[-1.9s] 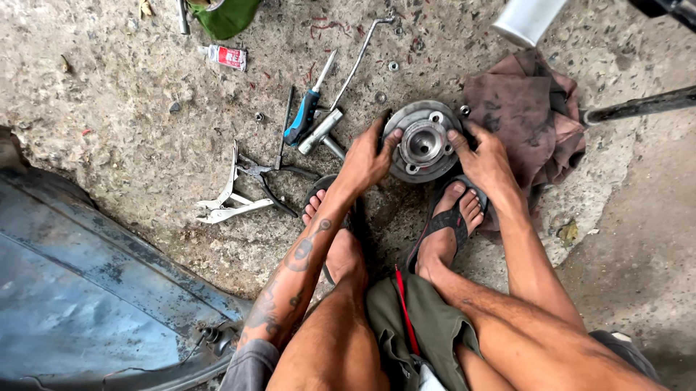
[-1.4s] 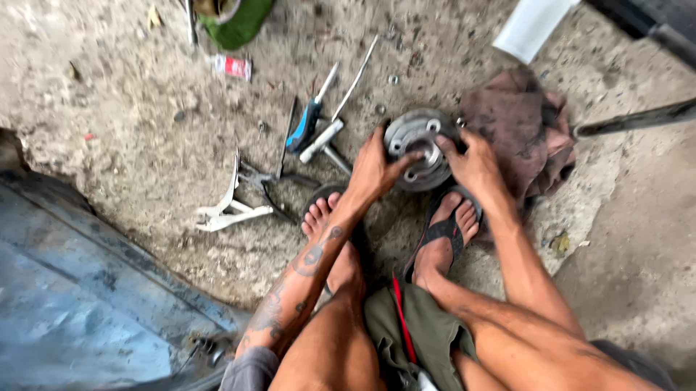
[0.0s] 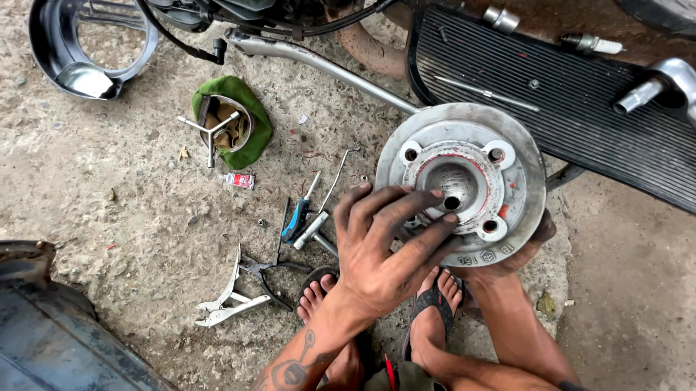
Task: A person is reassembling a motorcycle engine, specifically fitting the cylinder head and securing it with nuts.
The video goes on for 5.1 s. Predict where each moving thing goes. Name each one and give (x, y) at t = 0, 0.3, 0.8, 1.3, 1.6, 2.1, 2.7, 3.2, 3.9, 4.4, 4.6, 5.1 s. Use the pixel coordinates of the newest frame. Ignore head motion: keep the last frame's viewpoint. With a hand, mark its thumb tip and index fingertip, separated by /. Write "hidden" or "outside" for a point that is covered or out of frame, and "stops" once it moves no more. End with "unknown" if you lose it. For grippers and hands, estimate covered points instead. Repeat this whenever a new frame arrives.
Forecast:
finned metal cylinder head: (460, 185) (447, 211) (387, 240) (395, 229) (400, 223) (407, 218) (408, 214) (405, 212) (382, 243) (366, 238) stops
left hand: (461, 236)/(454, 220) (467, 261)/(451, 236) (407, 261)/(405, 238) (409, 251)/(404, 236) (406, 249)/(405, 236) (396, 258)/(396, 239) (410, 256)/(408, 244) (404, 256)/(397, 238) (372, 240)/(358, 217) (360, 231)/(329, 224) stops
right hand: (479, 212)/(439, 192) (491, 215)/(450, 203) (434, 230)/(401, 230) (439, 219)/(402, 219) (441, 214)/(407, 213) (443, 214)/(406, 214) (445, 211)/(411, 210) (441, 209)/(407, 205) (404, 217)/(382, 233) (395, 230)/(403, 229) (394, 241)/(394, 228) (388, 253)/(385, 244)

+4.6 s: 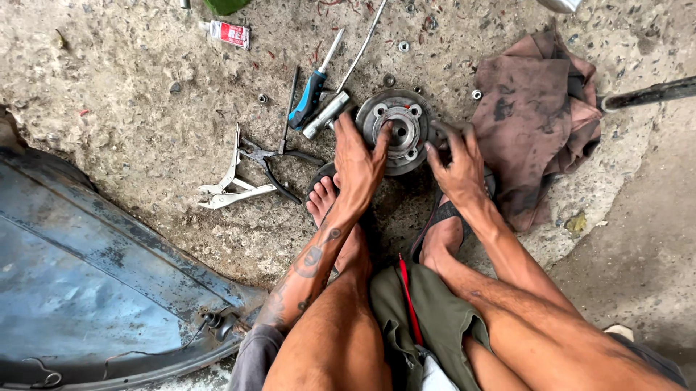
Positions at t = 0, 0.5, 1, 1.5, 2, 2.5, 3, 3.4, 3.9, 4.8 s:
left hand: (390, 126)/(352, 109) (388, 124)/(352, 108) (396, 134)/(366, 105) (397, 135)/(369, 101) (399, 131)/(369, 98) stops
right hand: (431, 140)/(434, 123) (419, 154)/(418, 141) (428, 122)/(420, 110) (420, 126)/(420, 119) (411, 108)/(429, 99) (417, 111)/(426, 102) (431, 102)/(431, 107) (415, 120)/(430, 106) (394, 116)/(411, 98) unknown

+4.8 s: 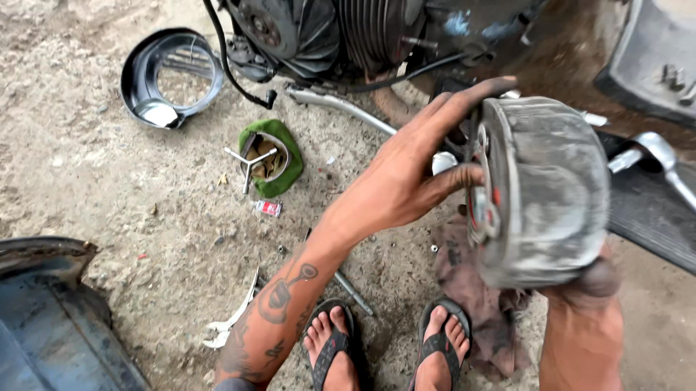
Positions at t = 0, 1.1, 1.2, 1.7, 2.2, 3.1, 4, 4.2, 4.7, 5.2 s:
finned metal cylinder head: (538, 192) (503, 189) (537, 127) (470, 27) (487, 17) (479, 23) (471, 26) (466, 23) (461, 5) (446, 2)
left hand: (486, 175)/(500, 84) (507, 167)/(507, 154) (483, 147)/(506, 115) (422, 92)/(409, 56) (432, 77)/(432, 53) (419, 81)/(436, 60) (424, 75)/(438, 44) (423, 78)/(437, 50) (418, 74)/(435, 53) (402, 63)/(432, 43)
right hand: (509, 242)/(514, 152) (460, 268)/(566, 147) (477, 234)/(589, 87) (489, 81)/(482, 44) (495, 84)/(503, 34) (465, 89)/(507, 32) (455, 95)/(499, 32) (447, 92)/(490, 26) (430, 67)/outside (432, 65)/(476, 28)

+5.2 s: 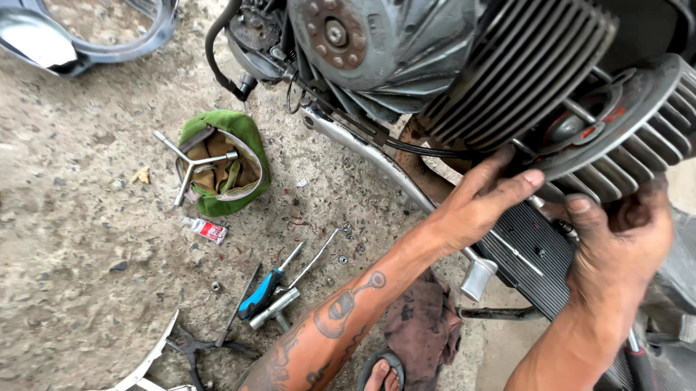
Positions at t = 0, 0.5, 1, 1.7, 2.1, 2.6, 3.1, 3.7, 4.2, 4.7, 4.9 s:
finned metal cylinder head: (614, 133) (602, 131) (666, 155) (650, 149) (651, 145) (616, 131) (613, 131) (605, 142) (604, 131) (601, 113) (605, 109)
left hand: (538, 176)/(553, 153) (547, 189)/(552, 151) (570, 194)/(560, 161) (578, 194)/(556, 170) (568, 181)/(553, 178) (542, 186)/(547, 149) (543, 182)/(538, 153) (547, 182)/(544, 155) (554, 182)/(534, 138) (528, 171)/(513, 154) (522, 167)/(503, 146)
right hand: (572, 194)/(614, 165) (572, 200)/(641, 137) (603, 212)/outside (595, 222)/outside (618, 215)/outside (580, 196)/(662, 122) (573, 197)/(651, 140) (570, 216)/(652, 164) (589, 206)/(630, 160) (569, 175)/(655, 98) (559, 162)/(659, 90)

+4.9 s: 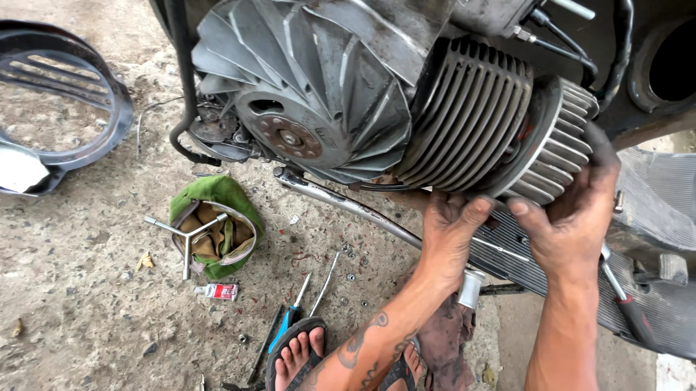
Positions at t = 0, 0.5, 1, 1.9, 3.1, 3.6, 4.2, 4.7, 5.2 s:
finned metal cylinder head: (546, 143) (545, 148) (539, 148) (560, 135) (560, 142) (564, 140) (553, 140) (565, 142) (553, 141)
left hand: (487, 202)/(469, 172) (484, 207)/(466, 172) (486, 208)/(466, 179) (598, 236)/(619, 184) (609, 160)/(593, 111) (602, 162)/(588, 111) (604, 159)/(588, 111) (609, 162)/(592, 113) (612, 158)/(597, 110)
right hand: (515, 207)/(586, 127) (621, 146)/(601, 99) (686, 159)/(636, 195) (691, 140)/(649, 167) (582, 140)/(576, 110) (581, 142)/(579, 114) (570, 118)/(565, 105) (592, 131)/(587, 110) (563, 117)/(560, 110)

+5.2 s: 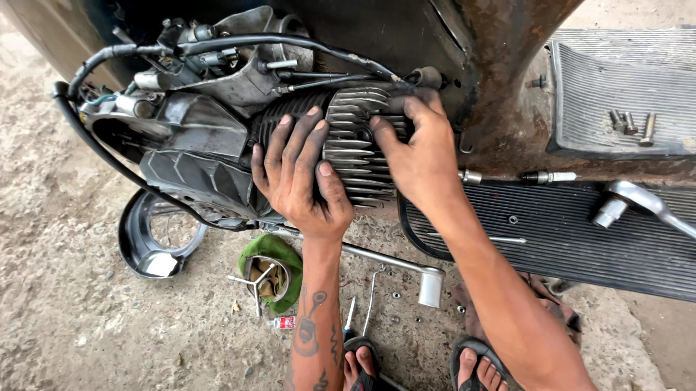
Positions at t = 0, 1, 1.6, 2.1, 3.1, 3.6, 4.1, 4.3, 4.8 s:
finned metal cylinder head: (362, 147) (364, 183) hidden hidden hidden hidden hidden hidden hidden
small metal nut: hidden (425, 322) hidden hidden (398, 318) (401, 319) (398, 323) stops
left hand: (320, 167)/(325, 126) (356, 222)/(323, 179) (363, 326)/(367, 309) (388, 316)/(390, 308) (389, 319)/(396, 315) (396, 324)/(399, 312) (397, 328)/(398, 318) (394, 326)/(396, 323) (393, 324)/(397, 328)
right hand: (376, 118)/(383, 110) (489, 237)/(473, 210) (403, 310)/(408, 297) (393, 316)/(391, 316) (405, 314)/(396, 322) (409, 314)/(404, 319) (411, 322)/(403, 311) (413, 328)/(405, 315) (410, 333)/(408, 317)

